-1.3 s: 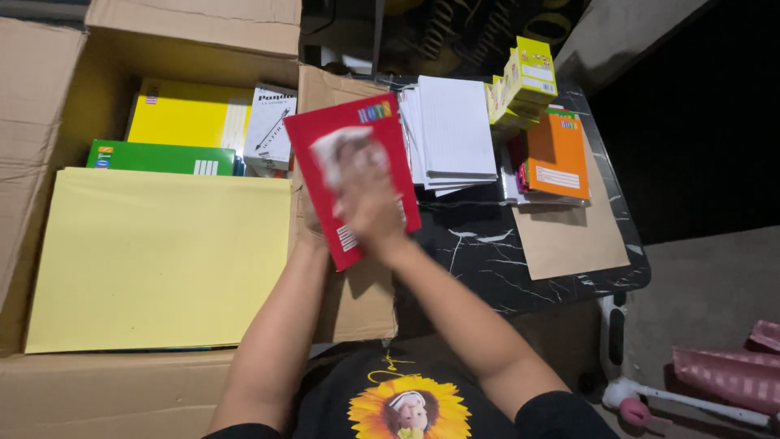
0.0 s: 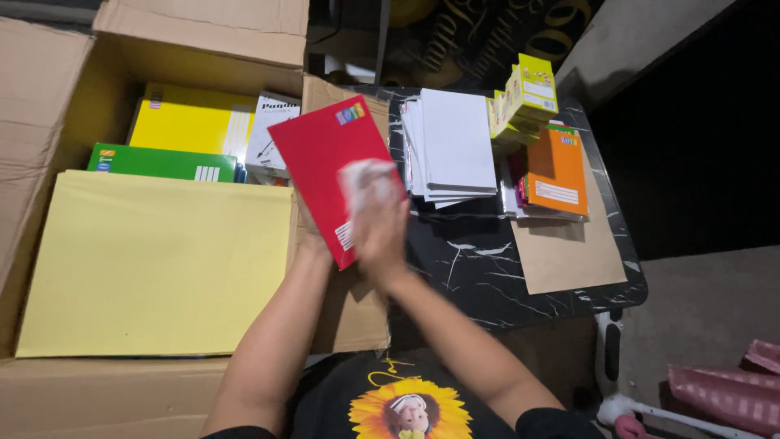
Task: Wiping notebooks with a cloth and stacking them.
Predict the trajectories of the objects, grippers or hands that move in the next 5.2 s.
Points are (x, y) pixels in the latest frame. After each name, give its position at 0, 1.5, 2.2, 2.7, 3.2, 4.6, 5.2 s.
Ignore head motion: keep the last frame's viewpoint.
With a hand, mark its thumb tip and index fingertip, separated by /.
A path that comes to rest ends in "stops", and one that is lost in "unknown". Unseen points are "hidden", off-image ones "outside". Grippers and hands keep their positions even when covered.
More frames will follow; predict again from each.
red notebook: (336, 177) (397, 171) (429, 157) (424, 190) (550, 187) (564, 186) (564, 186)
white cloth: (368, 185) (404, 156) (410, 192) (447, 208) (549, 248) (450, 206) (379, 210)
yellow notebook: (185, 123) (185, 123) (185, 123) (185, 123) (185, 123) (185, 123) (199, 132)
left hand: (295, 173)/(343, 148) (356, 183)/(376, 200) (387, 171)/(410, 184) (411, 189)/(417, 193) (504, 203)/(502, 197) (215, 124)/(213, 124) (162, 151)/(153, 158)
right hand: (362, 211)/(370, 178) (404, 164)/(422, 137) (413, 172)/(430, 135) (458, 165)/(446, 163) (569, 220)/(565, 217) (469, 170)/(446, 172) (390, 176)/(367, 180)

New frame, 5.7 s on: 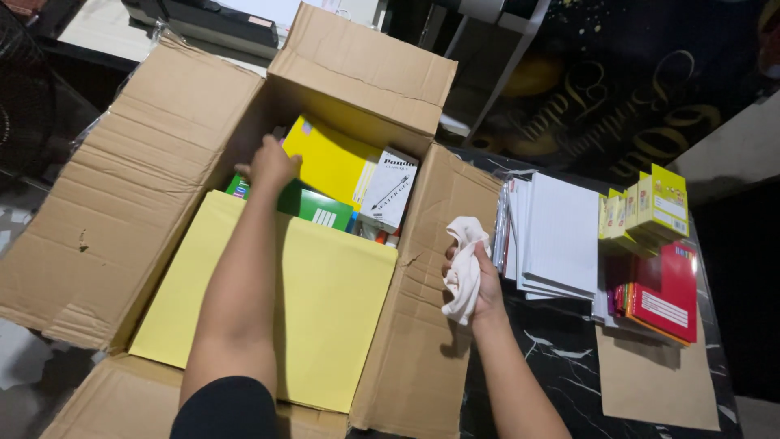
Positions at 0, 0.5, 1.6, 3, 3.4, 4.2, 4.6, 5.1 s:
white cloth: (464, 270) (466, 250) (497, 309) (565, 350) (565, 387) (495, 308) (503, 314) (519, 364)
yellow notebook: (325, 161) (364, 132) (454, 312) (494, 265) (469, 276) (449, 277) (466, 284) (512, 317)
left hand: (299, 158)/(275, 144) (362, 177)/(358, 171) (445, 310)/(451, 289) (468, 263)/(457, 236) (478, 271)/(500, 264) (463, 323)/(474, 294) (520, 317)/(530, 280) (545, 339)/(563, 305)
right hand: (482, 242)/(456, 240) (491, 232)/(464, 217) (486, 288)/(489, 264) (576, 291)/(556, 286) (545, 374)/(551, 333) (501, 293)/(523, 258) (526, 299)/(541, 267) (547, 334)/(530, 315)

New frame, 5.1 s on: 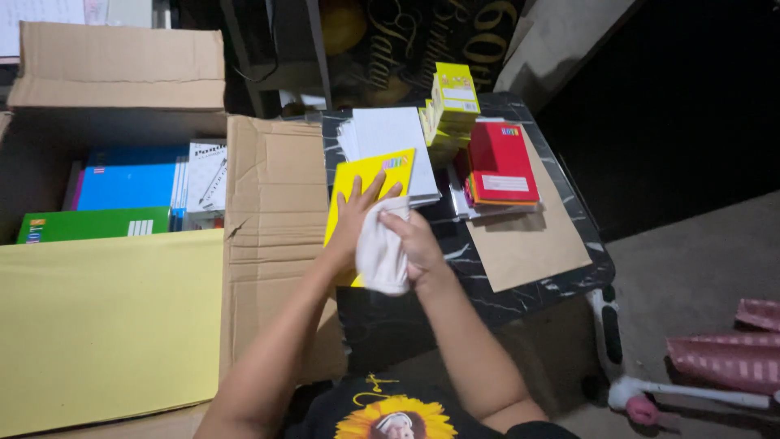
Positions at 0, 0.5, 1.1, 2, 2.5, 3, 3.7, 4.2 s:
white cloth: (383, 248) (425, 225) (504, 228) (504, 253) (504, 266) (518, 228) (536, 178) (566, 174)
yellow notebook: (366, 213) (389, 223) (473, 221) (516, 238) (501, 200) (504, 194) (489, 166) (501, 167)
left hand: (387, 214)/(392, 181) (370, 226)/(368, 209) (458, 208)/(457, 192) (505, 216)/(501, 209) (490, 187)/(484, 179) (487, 181)/(482, 176) (474, 186)/(464, 181) (483, 182)/(481, 168)
right hand: (390, 211)/(378, 205) (431, 216)/(438, 203) (516, 217)/(494, 207) (547, 250)/(535, 243) (533, 209)/(529, 207) (533, 205)/(524, 198) (530, 177)/(532, 186) (561, 171)/(559, 171)

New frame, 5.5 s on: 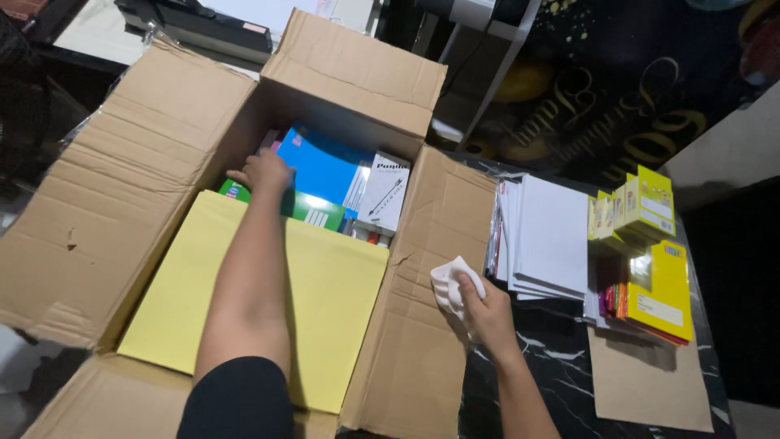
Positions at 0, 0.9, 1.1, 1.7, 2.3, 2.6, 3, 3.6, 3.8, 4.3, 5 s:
white cloth: (455, 288) (526, 221) (550, 225) (540, 269) (528, 295) (536, 308) (510, 278) (501, 256) (536, 226) (513, 271) (509, 289)
blue notebook: (319, 167) (515, 292) (534, 326) (582, 300) (524, 269) (510, 263) (513, 256) (503, 279) (498, 288) (513, 245) (512, 272)
left hand: (291, 172)/(263, 161) (469, 236)/(484, 218) (488, 259)/(504, 249) (494, 264)/(514, 237) (456, 226)/(488, 214) (472, 253)/(480, 234) (475, 254)/(487, 255) (454, 248)/(470, 259) (457, 249)/(478, 259) (457, 240)/(489, 253) (469, 243)/(503, 253)
right hand: (463, 278)/(455, 278) (502, 251)/(511, 217) (512, 259)/(520, 230) (508, 279)/(530, 254) (541, 262)/(521, 253) (563, 267)/(543, 268) (493, 307)/(491, 290) (486, 271)/(505, 237) (512, 241)/(527, 210) (494, 298)/(514, 263) (501, 318)/(499, 296)

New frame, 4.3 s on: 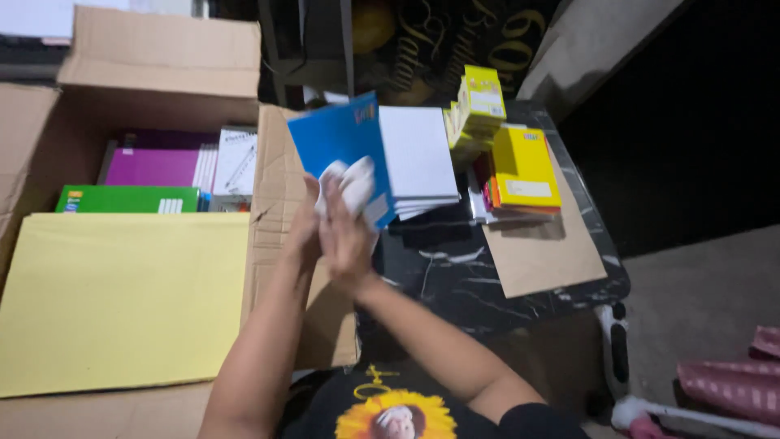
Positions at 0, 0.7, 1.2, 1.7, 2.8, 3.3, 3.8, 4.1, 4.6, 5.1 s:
white cloth: (349, 187) (345, 202) (312, 187) (364, 162) (424, 218) (529, 270) (545, 209) (560, 198) (513, 241) (479, 253)
blue notebook: (344, 165) (368, 193) (347, 203) (332, 192) (378, 254) (490, 201) (508, 166) (515, 165) (539, 164) (539, 164)
left hand: (303, 180)/(352, 187) (331, 183)/(369, 183) (326, 194)/(341, 169) (333, 207)/(351, 194) (402, 231)/(410, 241) (467, 183)/(454, 178) (487, 198)/(492, 184) (491, 215)/(501, 189) (427, 161)/(433, 144) (194, 185)/(191, 186)
right hand: (340, 217)/(348, 180) (344, 230)/(340, 213) (322, 207)/(320, 170) (350, 196)/(360, 164) (417, 226)/(419, 223) (529, 249)/(530, 247) (548, 191)/(552, 185) (571, 185)/(575, 184) (521, 222)/(518, 218) (486, 235)/(482, 232)

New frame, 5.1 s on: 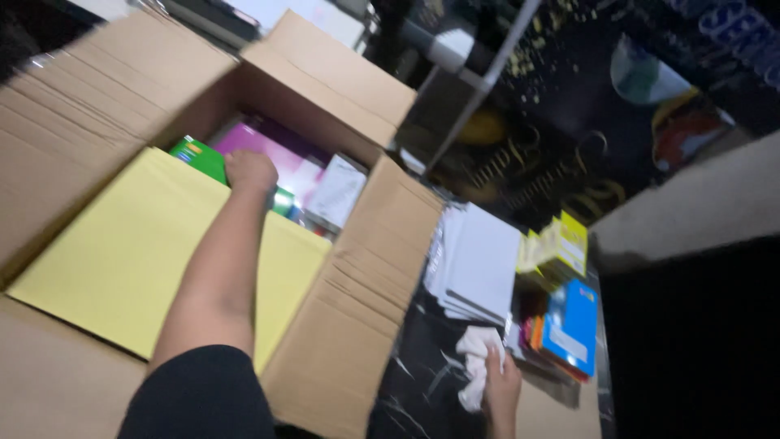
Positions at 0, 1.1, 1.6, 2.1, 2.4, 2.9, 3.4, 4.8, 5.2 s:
white cloth: (478, 363) (288, 142) (292, 125) (321, 113) (369, 125) (419, 184) (472, 204) (464, 267) (471, 270)
purple notebook: (274, 155) (268, 145) (271, 133) (296, 113) (322, 109) (394, 245) (430, 275) (450, 304) (453, 293)
left hand: (264, 164)/(260, 163) (256, 152)/(253, 152) (264, 134)/(263, 135) (321, 135)/(325, 159) (346, 140)/(348, 130) (354, 182)/(411, 196) (398, 218)/(432, 221) (417, 248)/(443, 254) (414, 239)/(439, 247)
right hand: (493, 350)/(489, 345) (292, 144)/(295, 140) (282, 133)/(283, 132) (324, 128)/(315, 129) (365, 149)/(357, 135) (399, 225)/(395, 200) (430, 227)/(454, 199) (437, 286)/(459, 256) (442, 290)/(458, 261)

